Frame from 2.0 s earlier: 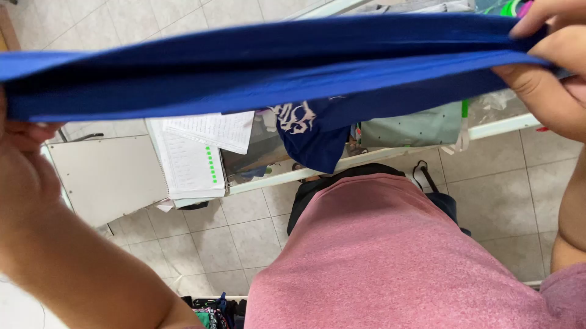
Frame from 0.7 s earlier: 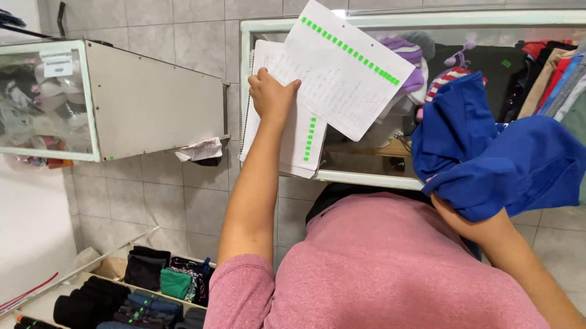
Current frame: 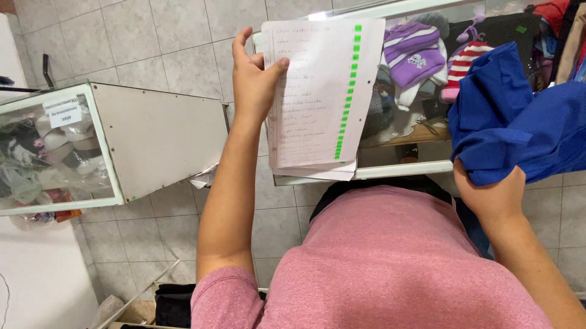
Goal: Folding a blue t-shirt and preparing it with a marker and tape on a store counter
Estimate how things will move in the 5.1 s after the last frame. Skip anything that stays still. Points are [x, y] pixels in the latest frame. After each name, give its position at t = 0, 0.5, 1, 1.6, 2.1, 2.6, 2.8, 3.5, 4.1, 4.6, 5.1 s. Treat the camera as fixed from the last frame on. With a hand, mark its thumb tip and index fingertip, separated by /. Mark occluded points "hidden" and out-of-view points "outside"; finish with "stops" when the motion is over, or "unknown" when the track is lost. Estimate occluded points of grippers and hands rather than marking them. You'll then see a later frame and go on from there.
blue spider-print t-shirt: [513, 123] [489, 131] [498, 125] [407, 137] [362, 156] [323, 193] [307, 236] [431, 136] [503, 49] [418, 111] [394, 99]
notebook and papers with green stickers: [319, 99] [316, 115] [325, 114] [131, 157] [105, 174] [73, 179] [78, 182] stops
left hand: [284, 62]/[251, 31] [288, 89]/[256, 77] [301, 112]/[290, 98] [97, 194]/[85, 190] [64, 199]/[62, 199] [53, 195]/[47, 197] [212, 189]/[204, 160] [333, 155]/[323, 155] [291, 135]/[275, 137] [325, 171]/[296, 155] [337, 123]/[325, 97]
right hand: [460, 159]/[481, 181] [430, 173]/[448, 186] [434, 164]/[442, 157] [371, 157]/[393, 156] [349, 168]/[369, 143] [337, 179]/[347, 154] [393, 281]/[381, 247] [524, 101]/[527, 84] outside [473, 148]/[521, 118] [480, 101]/[502, 73]

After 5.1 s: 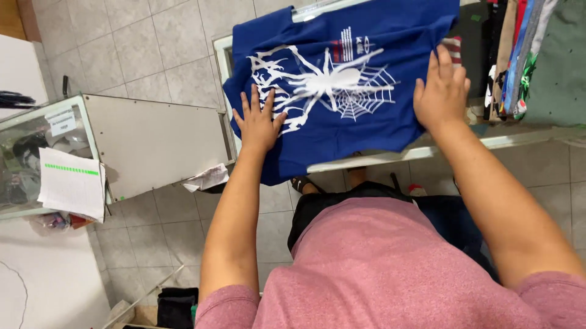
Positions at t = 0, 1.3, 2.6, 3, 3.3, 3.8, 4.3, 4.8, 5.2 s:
blue spider-print t-shirt: [334, 87] [334, 106] [321, 116] [340, 111] [345, 108] [340, 94] [124, 37] [327, 105] [347, 116]
left hand: [285, 113]/[273, 89] [262, 195]/[259, 192] [245, 209]/[245, 207] [245, 209]/[245, 207] [227, 213]/[227, 211] [197, 152]/[189, 143] [13, 207]/outside [264, 231]/[259, 224] [273, 245]/[266, 238]
right hand: [417, 83]/[433, 53] [420, 142]/[436, 122] [425, 154]/[444, 160] [446, 184]/[449, 190] [442, 180]/[452, 188] [432, 102]/[433, 99] outside [459, 159]/[467, 159] [477, 173]/[484, 173]

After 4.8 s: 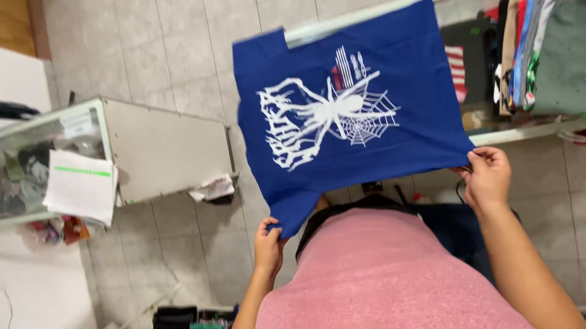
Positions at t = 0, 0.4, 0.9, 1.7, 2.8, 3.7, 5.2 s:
blue spider-print t-shirt: [343, 105] [361, 116] [374, 106] [364, 92] [360, 88] [366, 75] [361, 100]
left hand: [280, 230]/[275, 223] [289, 245]/[283, 237] [264, 165]/[252, 160] [310, 146]/[298, 130] [275, 37]/[257, 13] [251, 27]/[248, 25] [278, 151]/[287, 137]
right hand: [469, 153]/[478, 153] [487, 168]/[494, 167] [486, 125]/[498, 122] [430, 134]/[437, 113] [416, 24]/outside [440, 30]/[435, 24] [423, 96]/[433, 76]

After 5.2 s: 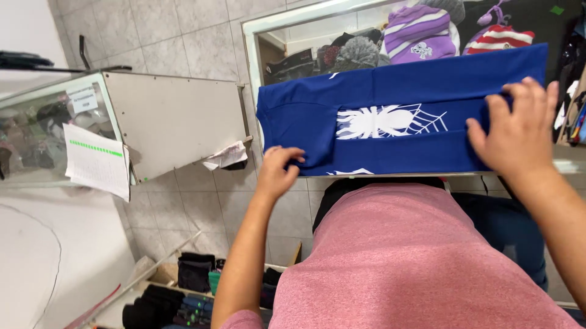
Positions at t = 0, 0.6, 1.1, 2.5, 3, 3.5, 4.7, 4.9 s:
blue spider-print t-shirt: [394, 119] [377, 130] [390, 118] [390, 119] [287, 139] [274, 137] [314, 115] [330, 123]
left hand: [293, 167]/[303, 152] [318, 172]/[312, 143] [348, 169]/[345, 144] [490, 177]/[529, 162] [312, 191]/[317, 177] [250, 175]/[245, 154] [263, 132]/[236, 110] [285, 123]/[277, 92]
right hand: [473, 121]/[492, 98] [355, 187]/[363, 164] [494, 124]/[507, 111] [520, 67]/[522, 51] [332, 86]/[335, 74] [244, 101]/[243, 94] [328, 144]/[318, 126] [348, 164]/[329, 145]

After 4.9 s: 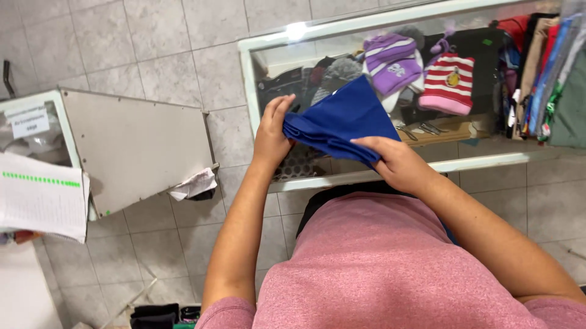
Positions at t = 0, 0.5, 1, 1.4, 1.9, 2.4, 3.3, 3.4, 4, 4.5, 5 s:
blue spider-print t-shirt: [343, 123] [435, 149] [418, 102] [407, 101] [382, 106] stops
stack of folded shirts with green top: [548, 78] [548, 78] [548, 78] [548, 78] [548, 78] [548, 78] [568, 82] [567, 80] [527, 52] stops
left hand: [295, 128]/[294, 94] [369, 152]/[378, 144] [380, 88]/[353, 78] [372, 101]/[361, 90] [387, 136]/[380, 119] [583, 155]/outside [563, 71]/[521, 70] [565, 67]/[525, 68] [528, 47]/[499, 50] outside outside
right hand: [370, 158]/[351, 141] [517, 151]/[490, 138] [474, 97]/[485, 68] [463, 144]/[467, 122] [524, 193]/[516, 192] outside outside outside outside outside outside

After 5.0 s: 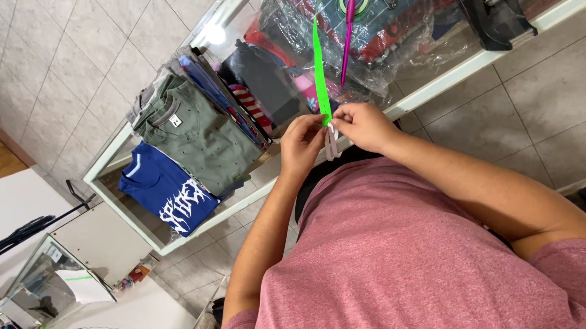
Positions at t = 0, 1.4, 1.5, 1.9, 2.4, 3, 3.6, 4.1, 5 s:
roll of green label tape: [320, 82] [326, 84] [326, 84] [325, 85] [327, 87] [337, 87] [336, 81] stops
pink marker pen: [347, 42] [354, 113] [349, 110] [350, 105] [353, 103] [357, 108] [357, 109] [357, 105] [359, 110]
left hand: [325, 126]/[321, 115] [330, 132]/[321, 106] [332, 132]/[319, 102] [331, 126]/[318, 95] [328, 121]/[318, 92] [327, 118]/[321, 92] [327, 123]/[318, 94] stops
right hand: [332, 122]/[332, 121] [324, 120]/[326, 117] [320, 120]/[320, 119] [324, 114]/[325, 114] [323, 107]/[322, 108] [326, 114]/[326, 115] [326, 117]/[325, 116] [322, 114]/[330, 117] [324, 116]/[332, 119]

